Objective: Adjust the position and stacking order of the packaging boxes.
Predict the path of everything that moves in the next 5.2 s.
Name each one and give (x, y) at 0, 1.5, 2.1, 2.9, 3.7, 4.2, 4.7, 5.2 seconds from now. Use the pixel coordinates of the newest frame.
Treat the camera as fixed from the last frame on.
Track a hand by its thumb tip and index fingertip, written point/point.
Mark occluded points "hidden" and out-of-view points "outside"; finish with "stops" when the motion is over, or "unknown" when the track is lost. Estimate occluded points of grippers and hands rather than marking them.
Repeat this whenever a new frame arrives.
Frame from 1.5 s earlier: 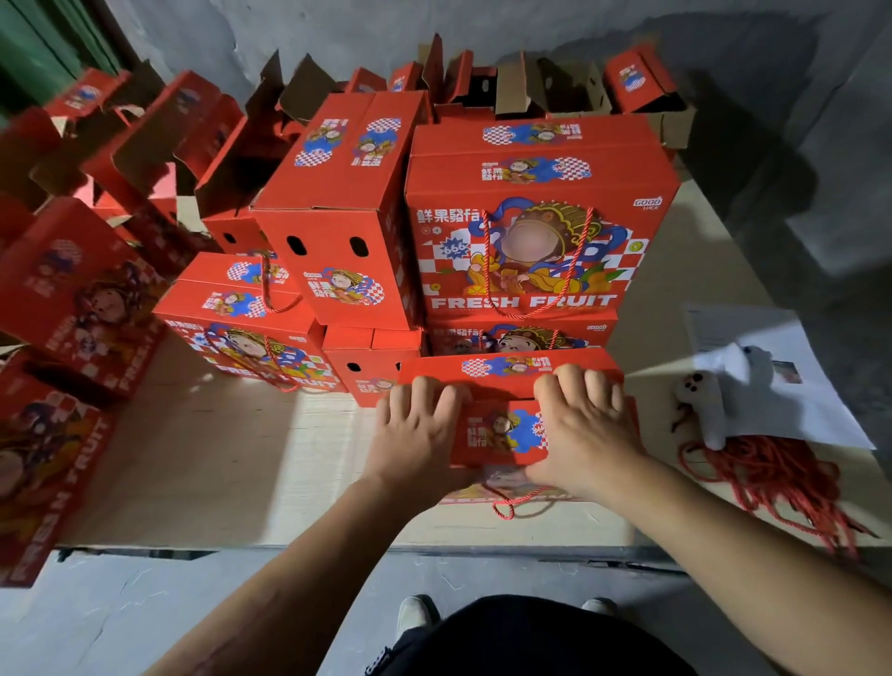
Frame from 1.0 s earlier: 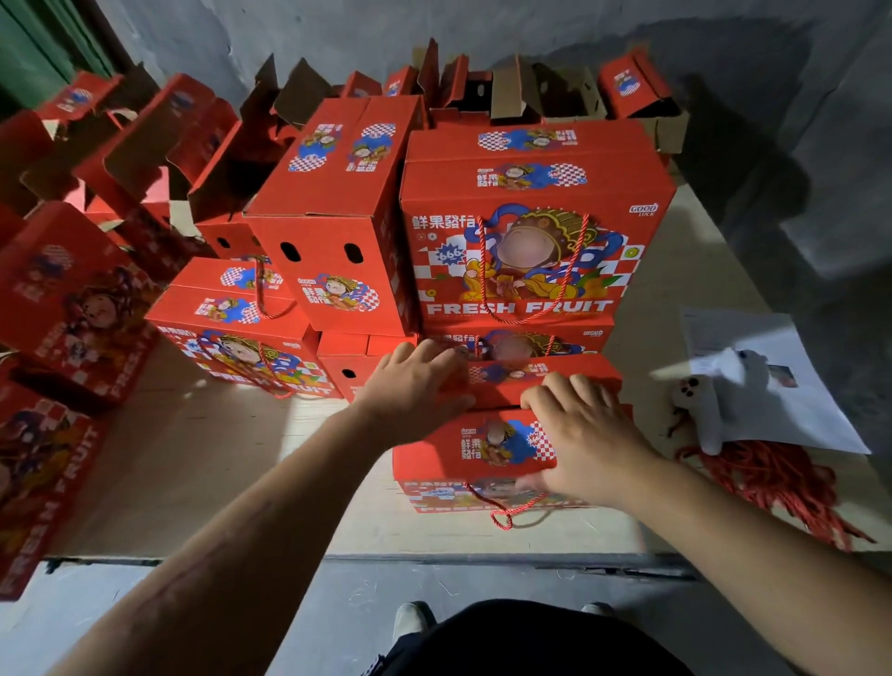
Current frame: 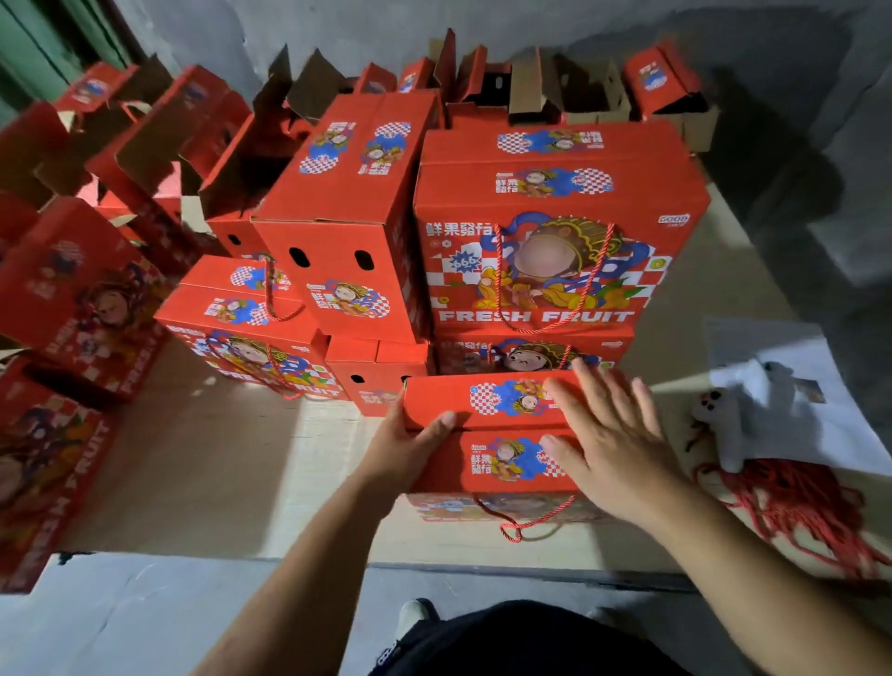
red fruit gift box with rope handles: (505, 443) (520, 451) (558, 445) (553, 449) (523, 454) (479, 441) (434, 478) (455, 465)
left hand: (452, 413)/(435, 397) (387, 393)/(427, 399) (428, 458)/(442, 446) (449, 377)/(468, 400) (559, 338)/(526, 371) (378, 382)/(387, 372) (323, 402)/(361, 395) (325, 427)/(375, 429)
right hand: (552, 429)/(562, 370) (633, 425)/(603, 446) (414, 479)/(435, 405) (626, 388)/(650, 361) (594, 426)/(556, 436) (578, 246)/(567, 301) (519, 176)/(495, 245) (466, 388)/(460, 400)

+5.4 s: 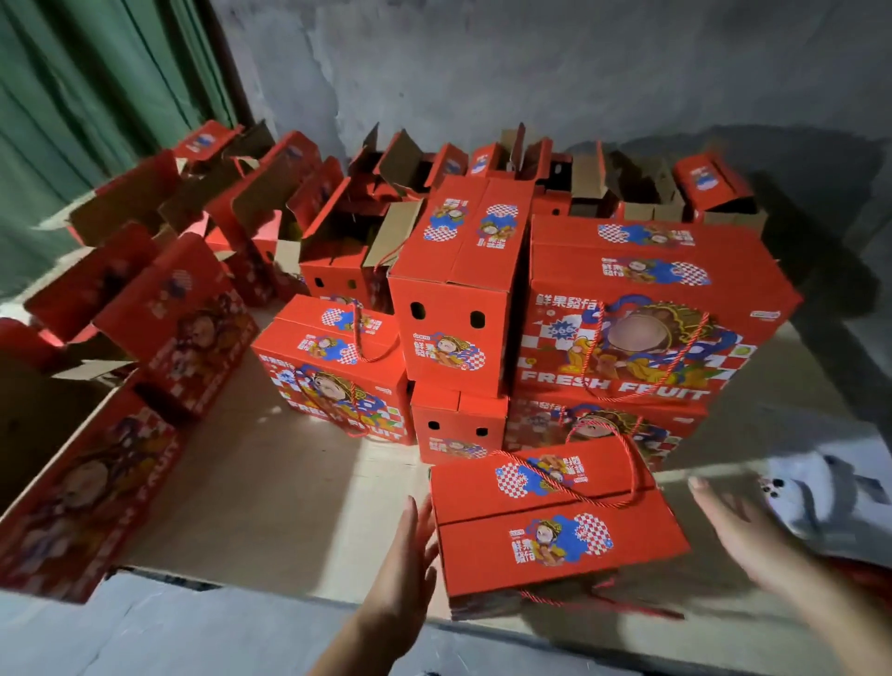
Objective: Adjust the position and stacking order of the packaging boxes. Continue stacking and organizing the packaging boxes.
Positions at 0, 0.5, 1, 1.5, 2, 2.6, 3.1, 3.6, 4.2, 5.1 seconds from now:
red fruit gift box with rope handles: (555, 523) (392, 471) (193, 275) (272, 265) (290, 290) (316, 290) (314, 284) (295, 290) stops
red fruit gift box with rope handles: (70, 474) (70, 474) (70, 474) (70, 474) (70, 474) (70, 474) (70, 474) (70, 474) (25, 487) (147, 512)
left hand: (415, 494)/(449, 486) (258, 504)/(263, 438) (99, 275)/(129, 235) (199, 240)/(269, 262) (254, 333)/(280, 357) (264, 311)/(297, 322) (253, 321)/(289, 327) (201, 379)/(219, 376) (9, 448)/(2, 410) (103, 454)/(119, 446)
right hand: (695, 472)/(684, 516) (483, 530)/(477, 447) (254, 290)/(293, 235) (301, 315)/(340, 250) (325, 332)/(365, 269) (364, 398)/(401, 386) (372, 415)/(390, 392) (268, 416)/(268, 397) (99, 423)/(128, 424) (193, 461)/(261, 422)

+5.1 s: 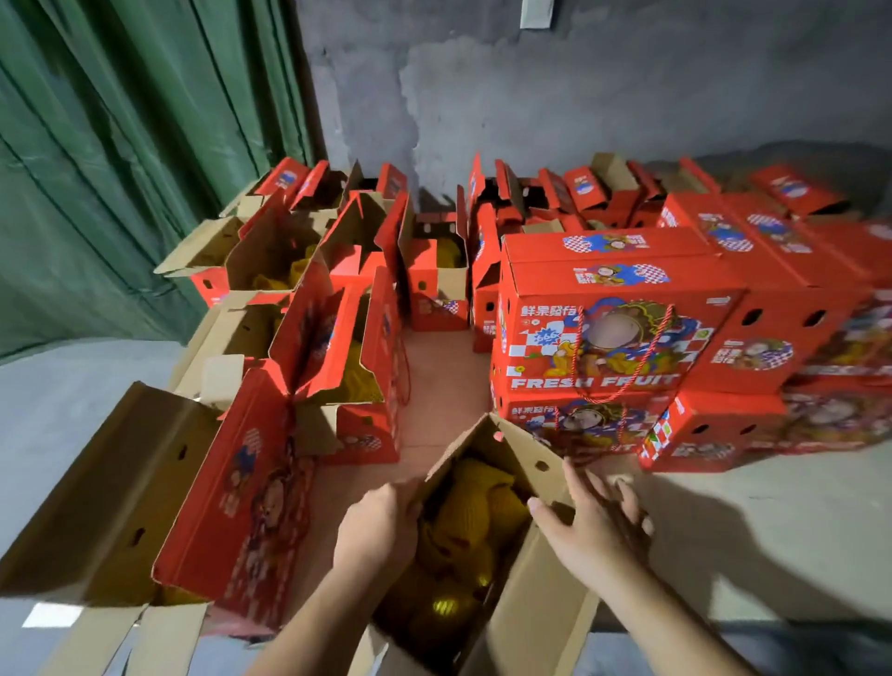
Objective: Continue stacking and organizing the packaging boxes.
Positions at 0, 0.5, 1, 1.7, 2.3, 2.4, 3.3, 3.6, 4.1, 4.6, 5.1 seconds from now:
red fruit gift box with rope handles: (474, 557) (709, 555) (884, 495) (834, 490) (866, 491) (852, 493) (885, 485) (885, 486) (875, 496) (880, 480) (862, 479)
left hand: (416, 502)/(420, 491) (649, 474)/(659, 451) (755, 450)/(751, 413) (646, 463)/(639, 448) (728, 464)/(713, 448) (718, 468)/(698, 440) (695, 451)/(667, 418) (702, 444)/(678, 415) (703, 437)/(669, 422) (702, 439)/(715, 438) (745, 456)/(650, 426)
right hand: (535, 494)/(575, 445) (803, 525)/(796, 520) outside outside outside outside outside outside outside outside (870, 398)/(843, 426)

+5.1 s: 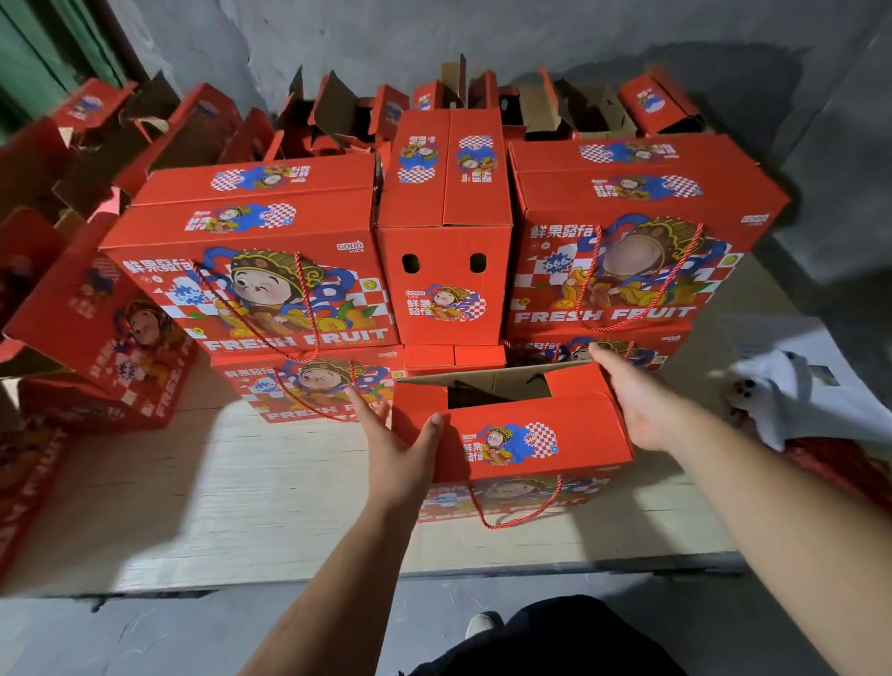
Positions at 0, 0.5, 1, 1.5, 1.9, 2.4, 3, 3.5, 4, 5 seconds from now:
red fruit gift box with rope handles: (507, 439) (514, 453) (515, 448) (508, 446) (504, 439) (503, 442) (503, 440) (514, 449) (510, 449) (515, 460)
left hand: (439, 415)/(351, 386) (441, 449)/(408, 438) (445, 434)/(413, 427) (453, 432)/(415, 400) (474, 416)/(458, 365) (480, 413)/(456, 360) (480, 417)/(456, 370) (493, 429)/(461, 376) (491, 409)/(461, 369) (504, 384)/(448, 414)
right hand: (581, 347)/(571, 376) (566, 365)/(574, 346) (602, 388)/(579, 351) (564, 411)/(570, 365) (556, 412)/(567, 359) (541, 412)/(560, 352) (550, 426)/(543, 373) (524, 502)/(548, 440) (529, 500)/(535, 418) (527, 477)/(634, 414)

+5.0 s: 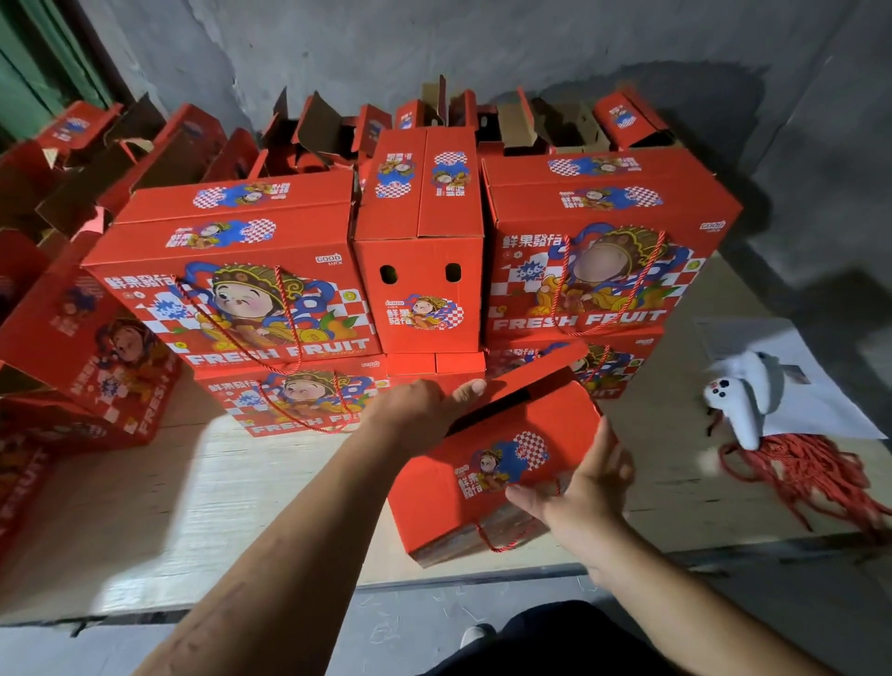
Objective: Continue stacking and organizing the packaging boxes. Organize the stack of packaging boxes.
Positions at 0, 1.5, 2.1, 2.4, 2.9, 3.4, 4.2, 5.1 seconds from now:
red fruit gift box with rope handles: (495, 463) (629, 472) (626, 468) (625, 471) (617, 467) (610, 468) (615, 467) (605, 471)
left hand: (481, 388)/(429, 420) (605, 502)/(552, 438) (596, 511)/(586, 419) (607, 513)/(580, 436) (605, 513)/(573, 453) (602, 433)/(565, 377) (589, 439)/(570, 399) (563, 425)/(520, 428)
right hand: (507, 479)/(608, 415) (662, 413)/(645, 385) (656, 434)/(622, 386) (667, 415)/(629, 395) (660, 434)/(641, 392) (657, 445)/(619, 395) (659, 488)/(661, 422) (662, 435)/(703, 380)

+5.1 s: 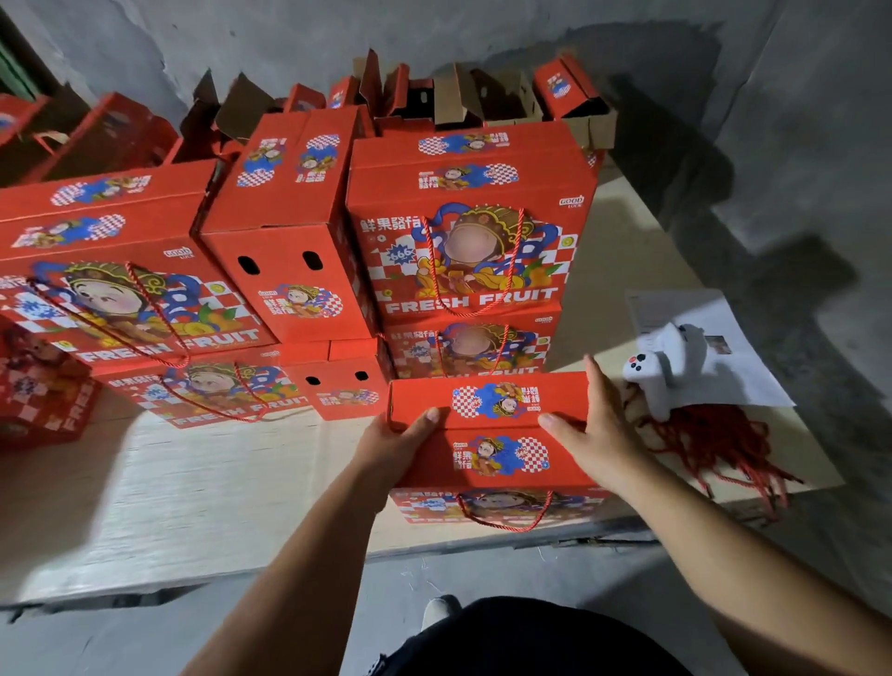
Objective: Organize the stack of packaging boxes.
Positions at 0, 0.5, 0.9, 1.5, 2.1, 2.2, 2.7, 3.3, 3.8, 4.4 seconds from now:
red fruit gift box with rope handles: (499, 449) (505, 436) (497, 437) (499, 433) (507, 426) (511, 419) (532, 429) (552, 428) (513, 433) (260, 453)
left hand: (441, 407)/(417, 411) (376, 387)/(421, 387) (352, 380)/(400, 379) (420, 404)/(418, 428) (466, 444)/(483, 461) (464, 419)/(482, 437) (384, 395)/(386, 381) (376, 433)/(429, 429) (436, 446)/(428, 430) (128, 518)/(114, 489)
right hand: (543, 413)/(589, 356) (581, 391)/(561, 400) (590, 351)/(581, 377) (562, 350)/(573, 387) (500, 369)/(502, 373) (474, 457)/(474, 448) (484, 301)/(513, 321) (493, 270)/(524, 325) (571, 408)/(584, 385) (320, 427)/(338, 355)

